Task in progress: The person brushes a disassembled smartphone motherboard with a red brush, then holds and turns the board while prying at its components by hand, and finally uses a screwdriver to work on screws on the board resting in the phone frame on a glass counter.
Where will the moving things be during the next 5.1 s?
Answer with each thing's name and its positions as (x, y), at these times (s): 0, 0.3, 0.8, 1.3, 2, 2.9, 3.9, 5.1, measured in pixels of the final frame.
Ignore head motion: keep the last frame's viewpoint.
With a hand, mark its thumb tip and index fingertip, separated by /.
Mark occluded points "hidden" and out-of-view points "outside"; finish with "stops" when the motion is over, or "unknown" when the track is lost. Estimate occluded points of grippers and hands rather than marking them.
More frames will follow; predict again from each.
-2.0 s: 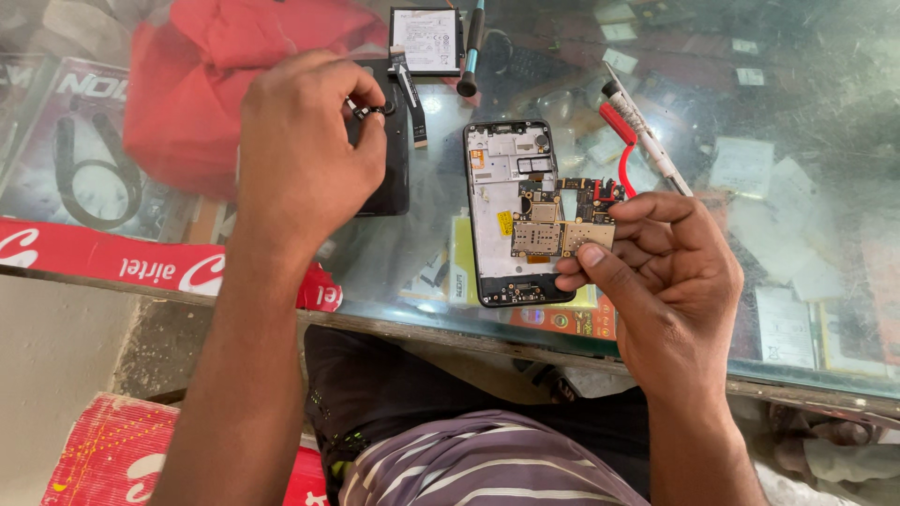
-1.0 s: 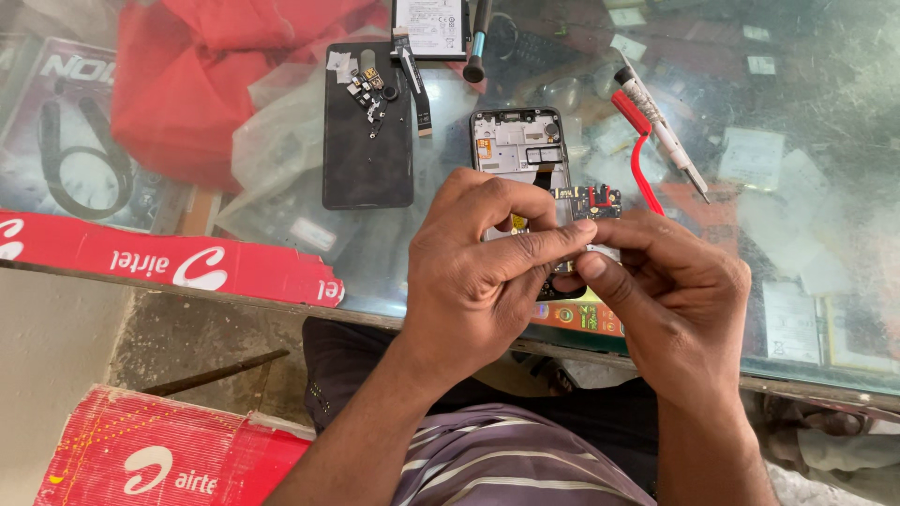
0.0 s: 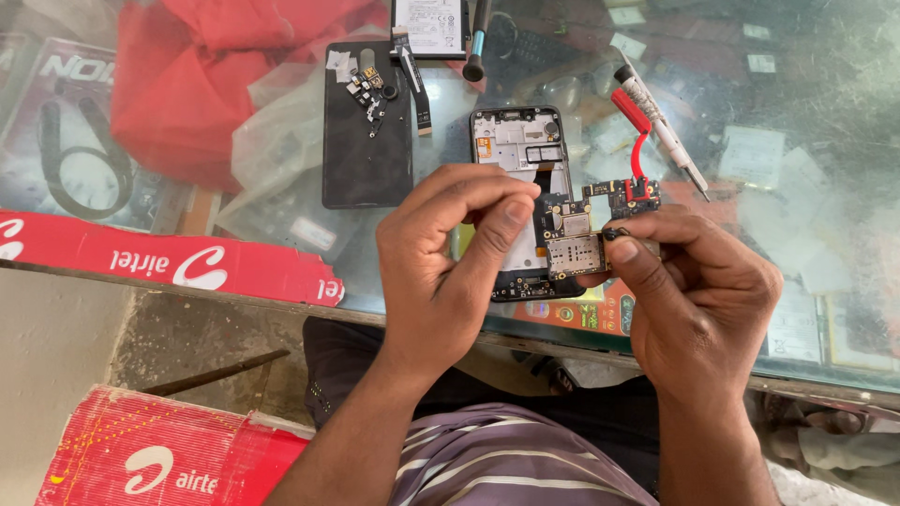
smartphone motherboard: (591, 229) (589, 229) (600, 278) (538, 251) (555, 278) (558, 272) (578, 276) (586, 265)
small black camera module: (613, 233) (609, 235) (617, 243) (648, 252) (588, 251) (587, 240) (600, 256) (599, 262)
left hand: (523, 204)/(528, 191) (561, 246)/(553, 174) (579, 276)/(574, 241) (563, 241)/(545, 184) (576, 259)/(579, 232) (575, 250)/(576, 222) (571, 267)/(581, 257) (568, 270)/(574, 271)
right hand: (621, 241)/(622, 231) (618, 246)/(619, 229) (633, 244)/(619, 238) (659, 256)/(660, 263) (608, 255)/(609, 253) (586, 247)/(605, 237) (600, 257)/(628, 251) (598, 267)/(630, 249)

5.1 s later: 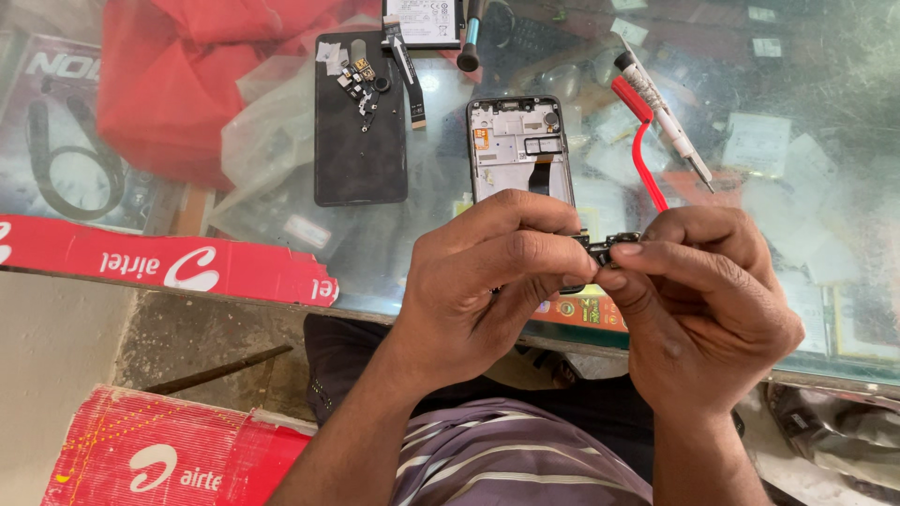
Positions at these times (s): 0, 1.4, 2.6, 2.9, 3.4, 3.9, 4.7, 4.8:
smartphone motherboard: (588, 260) (554, 197) (558, 223) (559, 223) (567, 226) (552, 227) stops
small black camera module: (600, 256) (592, 179) (586, 196) (584, 196) (589, 200) (582, 194) (583, 202) (583, 204)
left hand: (569, 264)/(575, 267) (572, 185)/(584, 169) (570, 203)/(589, 172) (573, 205)/(590, 171) (564, 210)/(585, 186) (562, 206)/(564, 191) (575, 214)/(571, 193) (573, 214)/(589, 179)
right hand: (600, 261)/(632, 243) (602, 184)/(610, 169) (598, 194)/(609, 183) (593, 193)/(607, 184) (602, 188)/(615, 180) (586, 199)/(593, 161) (595, 201)/(605, 200) (596, 202)/(607, 203)

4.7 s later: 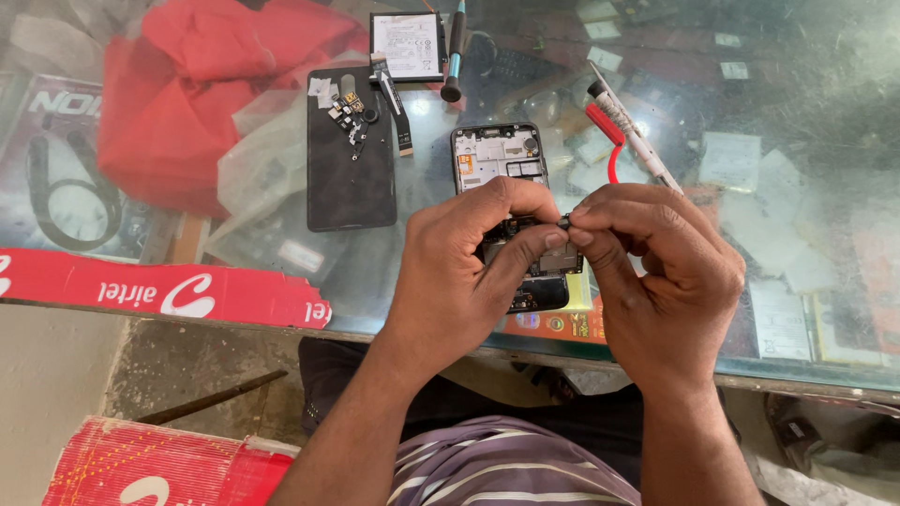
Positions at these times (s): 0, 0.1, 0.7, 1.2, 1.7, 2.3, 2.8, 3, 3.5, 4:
small black camera module: (565, 221) (565, 223) (581, 230) (576, 223) (569, 233) (570, 225) (571, 225) (570, 228) (571, 223) (595, 208)
left hand: (558, 233)/(552, 212) (555, 232)/(568, 199) (558, 231)/(547, 224) (562, 234)/(584, 190) (547, 229)/(570, 204) (547, 224)/(568, 202) (550, 223)/(566, 200) (549, 225)/(566, 202) (557, 231)/(567, 204) (560, 253)/(577, 197)
right hand: (576, 219)/(586, 218) (578, 220)/(587, 220) (583, 224)/(610, 227) (579, 230)/(601, 223) (552, 239)/(582, 214) (570, 236)/(597, 219) (564, 231)/(593, 215) (569, 235)/(595, 224) (593, 214)/(595, 212) (601, 212)/(611, 212)

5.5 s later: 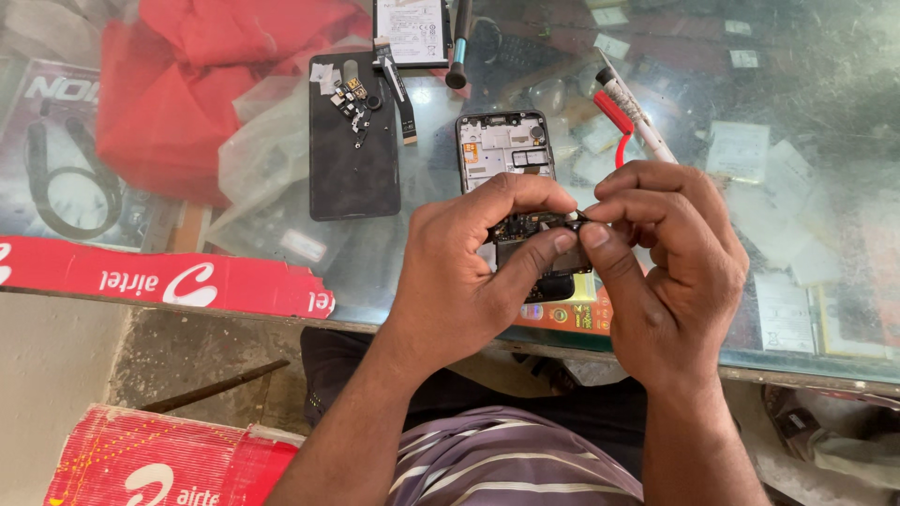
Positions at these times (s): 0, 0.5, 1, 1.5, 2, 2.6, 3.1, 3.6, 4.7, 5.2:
smartphone motherboard: (540, 245) (541, 245) (540, 250) (541, 247) (544, 254) (543, 252) (543, 255) (542, 248) (544, 249) (548, 312)
small black camera module: (577, 219) (579, 221) (578, 220) (580, 219) (579, 226) (578, 224) (575, 224) (577, 215) (580, 211) (565, 203)
left hand: (564, 237)/(561, 204) (563, 236)/(570, 205) (559, 234)/(564, 198) (549, 236)/(567, 194) (554, 224)/(568, 206) (563, 229)/(563, 201) (558, 232)/(559, 212) (555, 226)/(556, 213) (557, 231)/(557, 208) (542, 208)/(549, 195)
right hand: (589, 218)/(596, 214) (594, 220)/(602, 216) (572, 229)/(593, 196) (578, 225)/(602, 202) (574, 231)/(600, 209) (582, 226)/(601, 214) (573, 230)/(593, 208) (571, 224)/(593, 198) (580, 223)/(600, 189) (576, 209)/(578, 190)

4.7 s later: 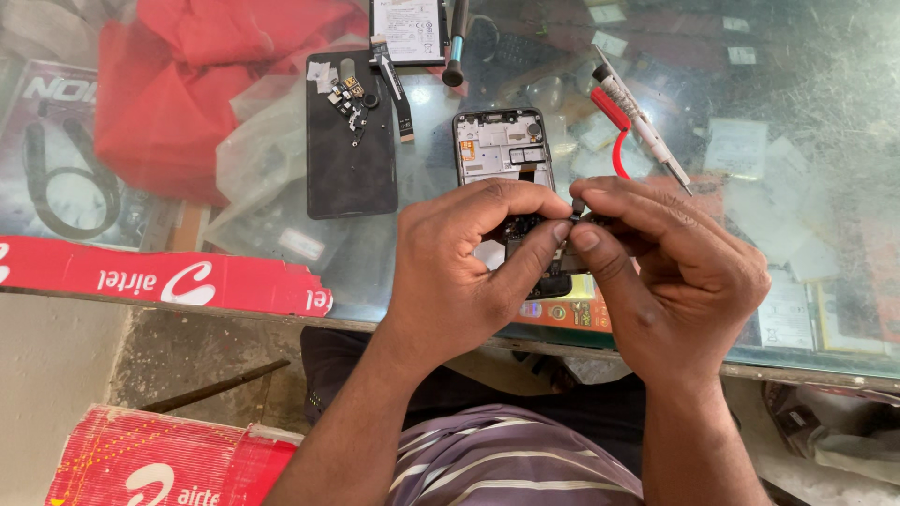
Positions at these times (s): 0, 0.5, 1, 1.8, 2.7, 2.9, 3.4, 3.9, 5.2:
smartphone motherboard: (543, 246) (546, 309) (558, 310) (536, 263) (529, 223) stops
small black camera module: (578, 208) (563, 200) (548, 200) (663, 187) (572, 221) (577, 219) (556, 234) (550, 235) (566, 225)
left hand: (555, 228)/(554, 205) (540, 205)/(547, 192) (569, 349)/(554, 316) (533, 311)/(518, 255) (560, 230)/(566, 198) (564, 231)/(565, 201) (540, 241)/(538, 223) (537, 240)/(537, 220) (544, 234)/(549, 217)
right hand: (578, 220)/(598, 186) (574, 206)/(576, 187) (552, 201)/(564, 191) (664, 195)/(662, 182) (585, 226)/(587, 202) (588, 223)/(589, 202) (568, 242)/(580, 221) (565, 237)/(576, 222) (587, 220)/(582, 199)

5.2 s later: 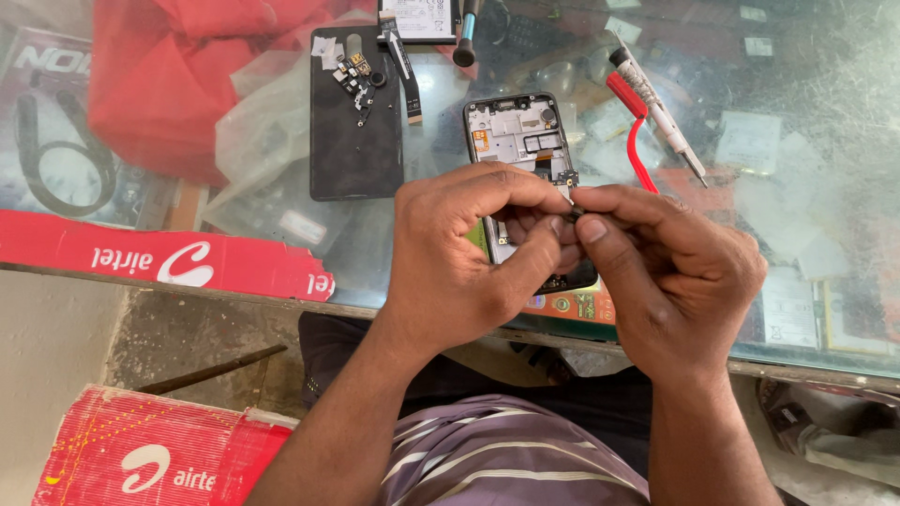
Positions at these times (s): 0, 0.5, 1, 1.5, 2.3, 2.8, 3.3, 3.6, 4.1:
small black camera module: (575, 215) (559, 224) (561, 220) (561, 220) (575, 206) (575, 208) (572, 209) (576, 212) (580, 217)
right hand: (596, 210)/(592, 188) (573, 234)/(577, 199) (572, 226)/(580, 197) (575, 226)/(578, 197) (588, 206)/(594, 188) (587, 214)/(600, 200) (573, 215)/(585, 188) (575, 217)/(589, 190) (578, 216)/(597, 191)

